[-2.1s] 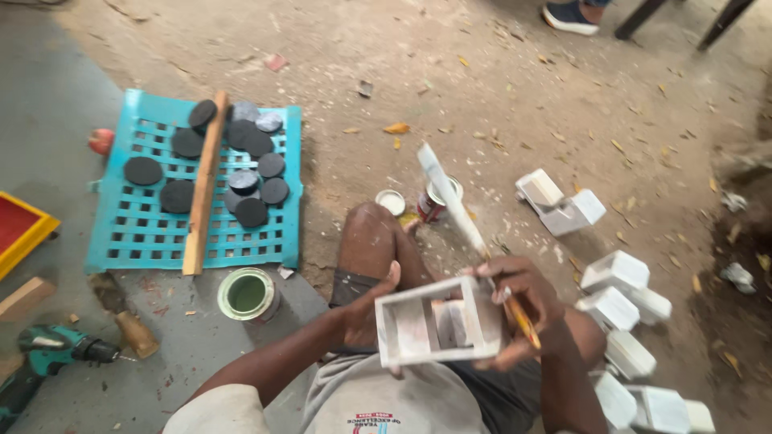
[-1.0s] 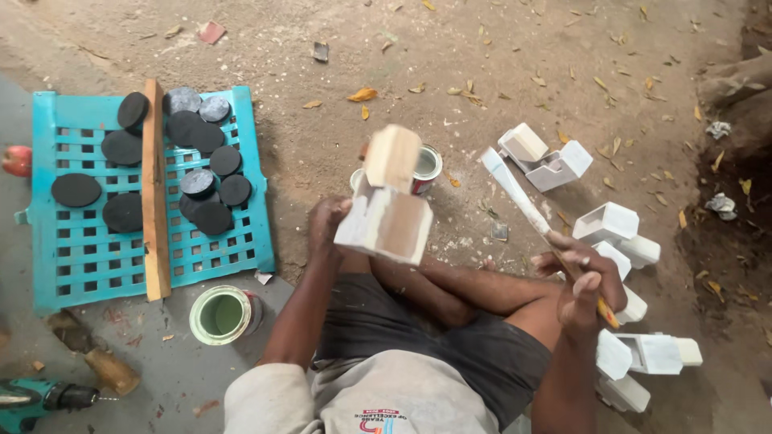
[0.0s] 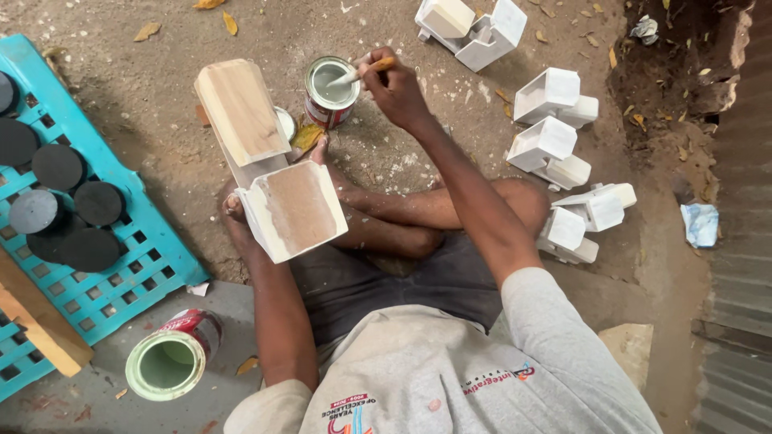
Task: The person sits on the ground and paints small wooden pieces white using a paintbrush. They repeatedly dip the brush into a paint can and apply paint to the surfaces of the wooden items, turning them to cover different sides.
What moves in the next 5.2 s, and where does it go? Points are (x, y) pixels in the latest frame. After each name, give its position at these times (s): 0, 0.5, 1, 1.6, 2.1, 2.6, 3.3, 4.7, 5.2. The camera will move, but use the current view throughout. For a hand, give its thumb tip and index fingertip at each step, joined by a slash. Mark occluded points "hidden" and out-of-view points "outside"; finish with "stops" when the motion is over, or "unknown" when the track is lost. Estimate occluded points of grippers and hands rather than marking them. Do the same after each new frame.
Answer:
partly painted wooden toy truck: (268, 166) (278, 158) (279, 155) (278, 153) (274, 160) (253, 157) (272, 234) (338, 180) (295, 154)
paintbrush with orange handle: (362, 72) (349, 83) (345, 82) (361, 72) (393, 76) (411, 81) (486, 227) (563, 220) (550, 257)
left hand: (232, 206)/(259, 176) (237, 196)/(266, 174) (237, 195)/(267, 169) (238, 190)/(268, 169) (235, 196)/(255, 172) (233, 183)/(244, 155) (260, 207)/(313, 155) (338, 240)/(291, 158) (281, 238)/(258, 158)
right hand: (360, 66)/(362, 68) (333, 80)/(343, 81) (330, 79)/(339, 75) (361, 58)/(365, 65) (403, 63)/(404, 72) (433, 67)/(430, 79) (545, 240)/(543, 226) (628, 262)/(629, 248) (622, 292)/(624, 276)

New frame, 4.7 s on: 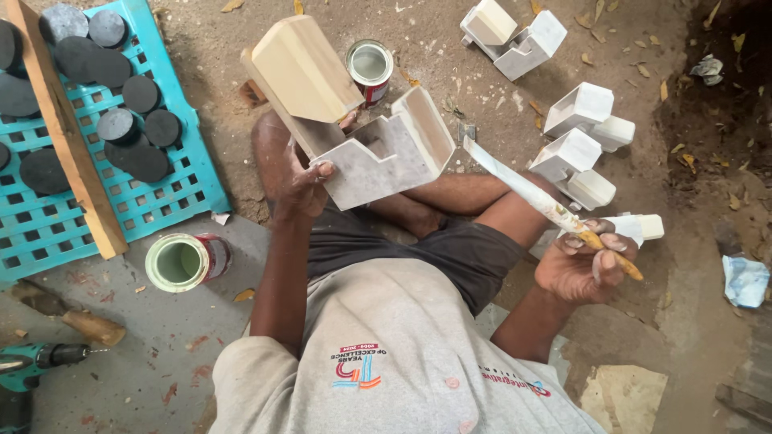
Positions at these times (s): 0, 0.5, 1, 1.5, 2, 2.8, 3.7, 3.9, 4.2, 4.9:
partly painted wooden toy truck: (344, 127) (311, 95) (301, 70) (319, 49) (318, 67) (332, 66) (334, 67) (341, 71) (343, 76) (341, 78)
paintbrush with orange handle: (552, 209) (532, 240) (527, 233) (537, 214) (476, 172) (490, 189) (498, 192) (475, 175) (479, 199) (457, 175)
left hand: (330, 171)/(312, 107) (281, 154)/(285, 100) (259, 125)/(289, 92) (290, 104)/(313, 70) (302, 113)/(307, 84) (317, 108)/(318, 85) (317, 108)/(324, 88) (321, 109)/(332, 90) (322, 114)/(326, 89) (317, 117)/(325, 97)
right hand: (611, 258)/(614, 244) (597, 283)/(601, 267) (589, 276)/(592, 260) (576, 269)/(588, 252) (497, 206)/(502, 200) (493, 218)/(500, 209) (494, 223)/(508, 210) (479, 215)/(492, 203) (489, 224)/(497, 216) (465, 209)/(469, 193)

